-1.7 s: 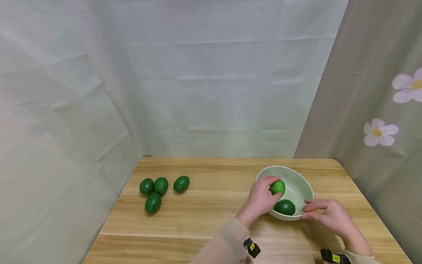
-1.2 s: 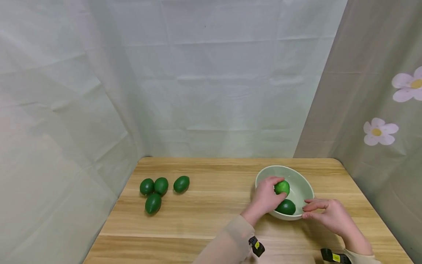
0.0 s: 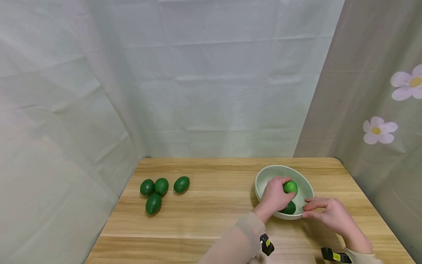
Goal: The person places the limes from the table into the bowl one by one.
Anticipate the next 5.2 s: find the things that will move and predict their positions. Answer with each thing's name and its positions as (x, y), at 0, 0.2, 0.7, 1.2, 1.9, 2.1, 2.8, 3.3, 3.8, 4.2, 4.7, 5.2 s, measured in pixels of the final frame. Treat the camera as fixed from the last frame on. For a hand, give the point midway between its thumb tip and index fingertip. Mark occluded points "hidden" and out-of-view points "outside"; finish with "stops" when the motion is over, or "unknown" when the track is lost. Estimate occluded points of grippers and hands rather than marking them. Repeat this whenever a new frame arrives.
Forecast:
bright green lime: (290, 189) (291, 188) (295, 190) (296, 192) (296, 195) stops
left hand: (288, 187) (289, 186) (292, 188) (294, 191) (294, 192) (293, 192) (292, 192) (292, 192) (292, 189) (290, 186) (284, 181) (273, 180)

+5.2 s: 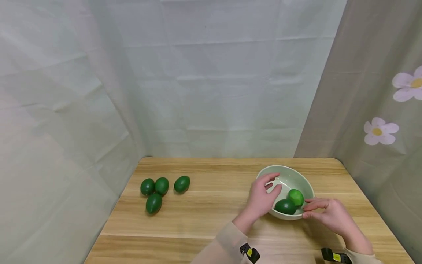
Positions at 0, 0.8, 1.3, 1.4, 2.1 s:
left hand: (274, 180) (239, 180) (219, 177) (217, 176) (203, 171)

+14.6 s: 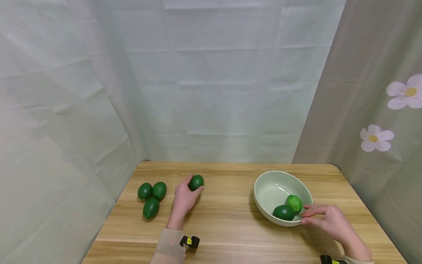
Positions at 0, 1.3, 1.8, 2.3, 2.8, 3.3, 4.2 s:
dark green lime: (196, 183) (198, 182) (199, 182) (200, 181) (202, 181) (206, 180) (209, 181)
left hand: (191, 180) (192, 179) (193, 179) (194, 179) (196, 178) (200, 178) (204, 179)

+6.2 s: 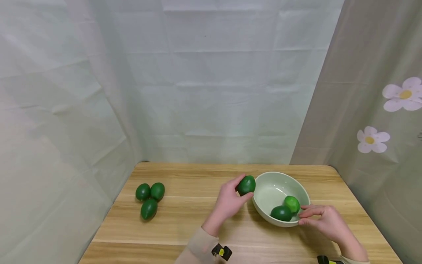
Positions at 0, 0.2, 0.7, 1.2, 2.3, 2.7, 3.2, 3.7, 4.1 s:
dark green lime: (246, 186) (250, 186) (260, 187) (267, 187) (275, 186) (277, 186) (278, 185) (280, 188) (281, 189)
left hand: (244, 184) (248, 184) (258, 185) (266, 186) (272, 186) (274, 185) (275, 186) (277, 188) (278, 190)

